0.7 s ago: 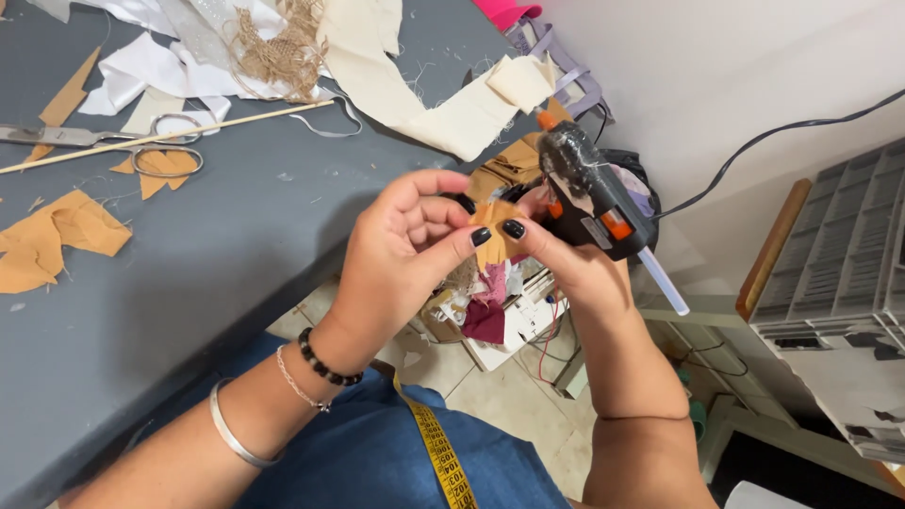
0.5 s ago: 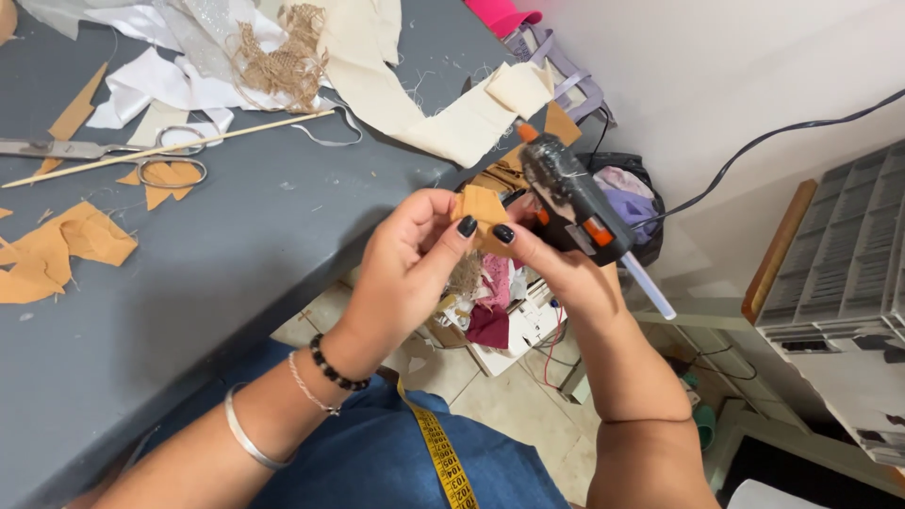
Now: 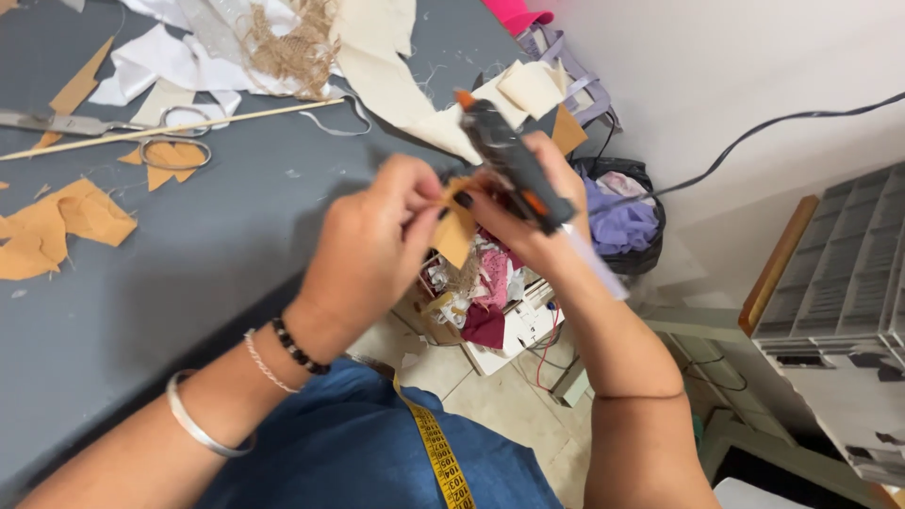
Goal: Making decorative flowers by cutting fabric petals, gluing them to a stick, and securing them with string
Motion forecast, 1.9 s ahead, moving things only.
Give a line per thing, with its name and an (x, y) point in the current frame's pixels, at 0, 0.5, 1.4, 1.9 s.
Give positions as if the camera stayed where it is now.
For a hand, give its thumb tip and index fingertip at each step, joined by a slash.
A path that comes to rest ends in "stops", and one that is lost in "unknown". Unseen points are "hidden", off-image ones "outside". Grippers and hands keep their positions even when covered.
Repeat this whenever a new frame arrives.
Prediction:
black hot glue gun: (512, 163) (448, 139) (483, 142) (522, 113)
tan fabric petal: (454, 229) (399, 193) (392, 176) (409, 185)
left hand: (427, 209)/(433, 195) (373, 181)/(363, 160) (380, 230)/(395, 193) (385, 173)/(390, 174)
right hand: (474, 193)/(496, 168) (446, 185)/(448, 157) (466, 180)/(457, 172) (463, 159)/(470, 150)

